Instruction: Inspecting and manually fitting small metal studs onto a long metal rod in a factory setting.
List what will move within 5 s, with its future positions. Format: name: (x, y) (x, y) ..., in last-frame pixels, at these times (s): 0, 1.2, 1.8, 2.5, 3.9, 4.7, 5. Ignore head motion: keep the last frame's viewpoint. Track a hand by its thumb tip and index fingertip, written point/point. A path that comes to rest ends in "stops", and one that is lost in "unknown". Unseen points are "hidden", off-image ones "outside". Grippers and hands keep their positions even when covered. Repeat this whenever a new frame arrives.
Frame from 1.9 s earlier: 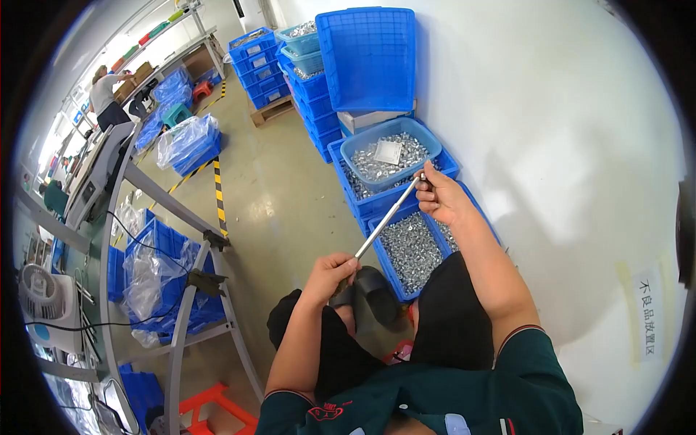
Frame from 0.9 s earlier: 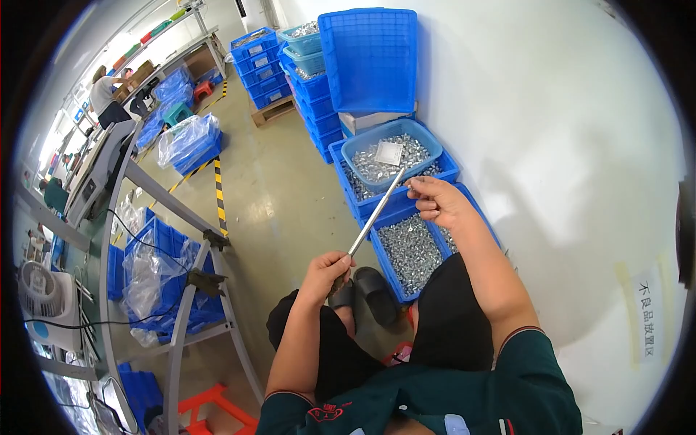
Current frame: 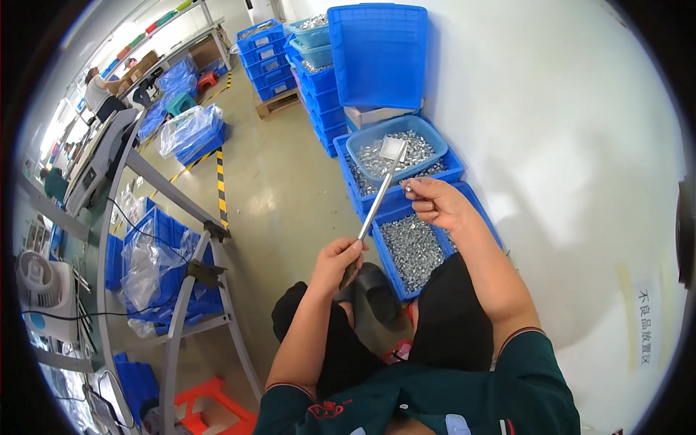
long metal rod with wrapped handle: (378, 200) (401, 174) (412, 208) (393, 220) stops
few small silver metal studs: (409, 189) (423, 198) (460, 172) (435, 176) (436, 178) (432, 173) (430, 173)
left hand: (359, 244)/(364, 250) (401, 219)/(400, 223) (385, 237)/(387, 246) (365, 248)/(368, 258) stops
right hand: (415, 181)/(408, 185) (426, 192)/(420, 192) (464, 162)/(458, 172) (436, 172)/(436, 175) (436, 171)/(431, 161) (434, 167)/(430, 160) (433, 166)/(422, 169)

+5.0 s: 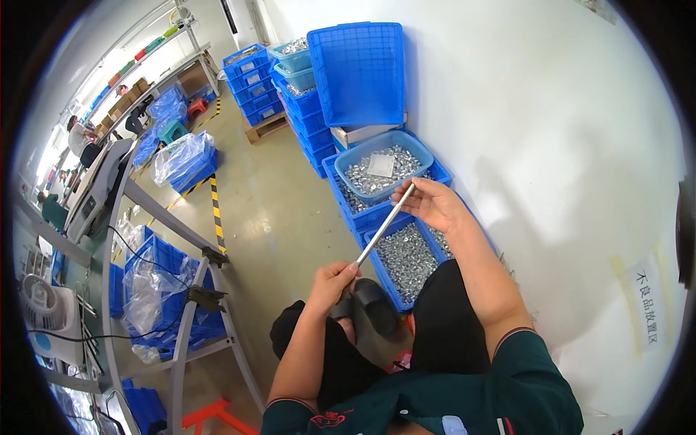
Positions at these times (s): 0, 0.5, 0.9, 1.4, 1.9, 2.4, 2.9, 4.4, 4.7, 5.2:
long metal rod with wrapped handle: (380, 233) (370, 224) (402, 220) (418, 248) (395, 256) (385, 245) (384, 248) (374, 247) (370, 243) (378, 240)
handful of small silver metal studs: hidden hidden hidden hidden hidden hidden (428, 270) (408, 250) (414, 230) (424, 202)
left hand: (355, 265)/(359, 276) (359, 252)/(364, 261) (388, 251)/(394, 253) (402, 270)/(404, 273) (379, 279)/(382, 280) (372, 276)/(376, 277) (370, 275)/(374, 277) (364, 271)/(368, 274) (356, 269)/(361, 272) (353, 272)/(360, 276)
right hand: (416, 179)/(406, 183) (409, 231)/(404, 216) (397, 251)/(391, 245) (432, 242)/(427, 238) (458, 258)/(458, 252) (423, 275)/(421, 266) (419, 280)/(428, 266) (405, 238)/(400, 243) (408, 220)/(399, 221) (415, 184)/(410, 192)

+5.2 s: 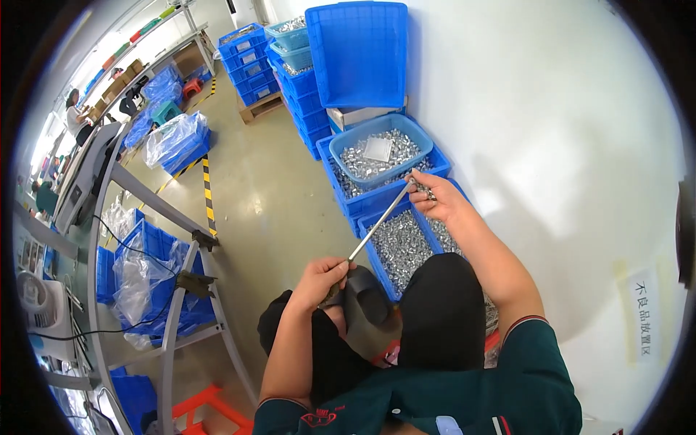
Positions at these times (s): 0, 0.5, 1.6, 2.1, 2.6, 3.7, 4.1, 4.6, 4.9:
long metal rod with wrapped handle: (374, 228) (375, 233) (376, 203) (370, 213) (372, 227) (378, 202) (367, 208) (373, 224) (371, 227)
handful of small silver metal studs: (424, 190) (430, 193) (413, 209) (425, 192) (426, 191) (395, 226) (418, 201) (424, 190) (423, 191)
left hand: (346, 262)/(354, 266) (345, 264)/(353, 267) (359, 239)/(369, 241) (347, 251)/(356, 255) (344, 261)/(352, 264) (363, 234)/(371, 238) (349, 244)/(356, 247) (345, 259)/(352, 262) (345, 263)/(351, 265)
right hand: (416, 171)/(410, 179) (415, 180)/(415, 186) (399, 197)/(394, 203) (416, 177)/(405, 177) (414, 170)/(409, 174) (376, 213)/(375, 220) (404, 186)/(397, 191) (416, 164)/(409, 174) (413, 165)/(408, 175)

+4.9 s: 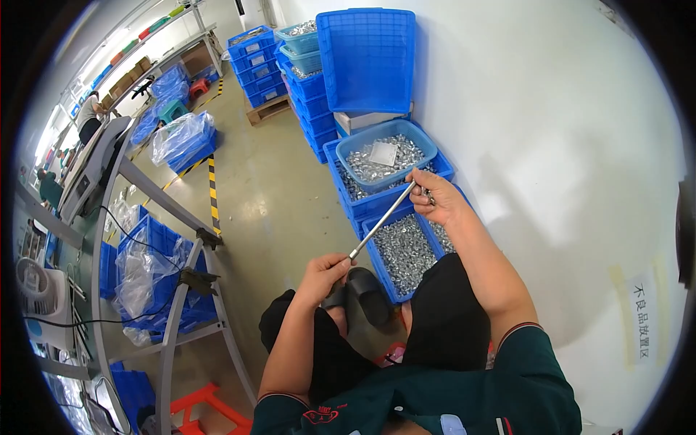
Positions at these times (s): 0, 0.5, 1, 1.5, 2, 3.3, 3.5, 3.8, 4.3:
long metal rod with wrapped handle: (375, 228) (371, 231) (373, 228) (373, 220) (373, 220) (376, 206) (374, 210) (376, 216) (374, 221)
handful of small silver metal studs: (426, 195) (420, 189) (429, 196) (407, 210) (424, 193) (416, 203) (420, 201) (426, 199) (426, 192)
left hand: (349, 262)/(355, 265) (344, 262)/(348, 265) (345, 262)/(351, 265) (348, 257)/(356, 261) (347, 257)/(355, 260) (354, 243)/(361, 246) (353, 246)/(360, 249) (350, 251)/(357, 255) (348, 256)/(354, 259)
right hand: (417, 169)/(411, 179) (404, 179)/(407, 183) (416, 174)/(409, 181) (389, 194)/(385, 202) (414, 173)/(408, 181) (405, 183)/(397, 197) (410, 183)/(404, 191) (414, 177)/(407, 185) (419, 172)/(412, 179)

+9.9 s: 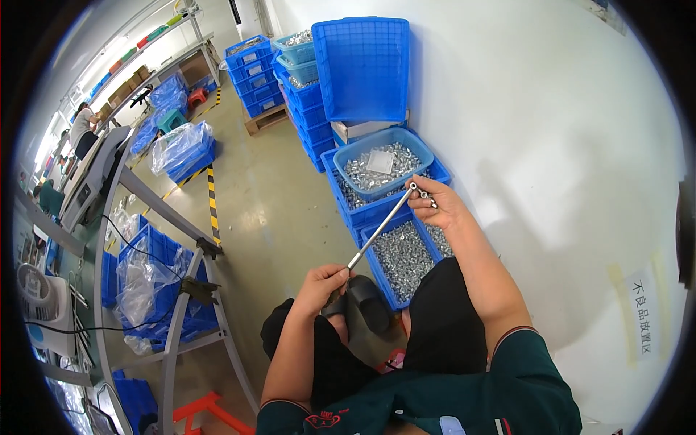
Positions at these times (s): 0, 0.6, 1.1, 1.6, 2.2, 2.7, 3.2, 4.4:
long metal rod with wrapped handle: (374, 236) (371, 239) (374, 232) (366, 219) (371, 232) (371, 236) (370, 217) (370, 240)
handful of small silver metal studs: (425, 196) (422, 200) (412, 209) (401, 217) (423, 193) (421, 202) hidden (426, 207)
left hand: (347, 270)/(354, 275) (346, 272)/(352, 276) (350, 267)/(355, 268) (349, 256)/(355, 260) (346, 267)/(352, 270) (347, 270)/(353, 273) (351, 255)/(358, 261) (344, 271)/(349, 274)
right hand: (417, 177)/(411, 186) (411, 184)/(409, 191) (400, 183)/(399, 189) (388, 201)/(380, 210) (420, 170)/(411, 182) (408, 178)/(404, 190) (369, 221)/(363, 229) (410, 179)/(407, 193)

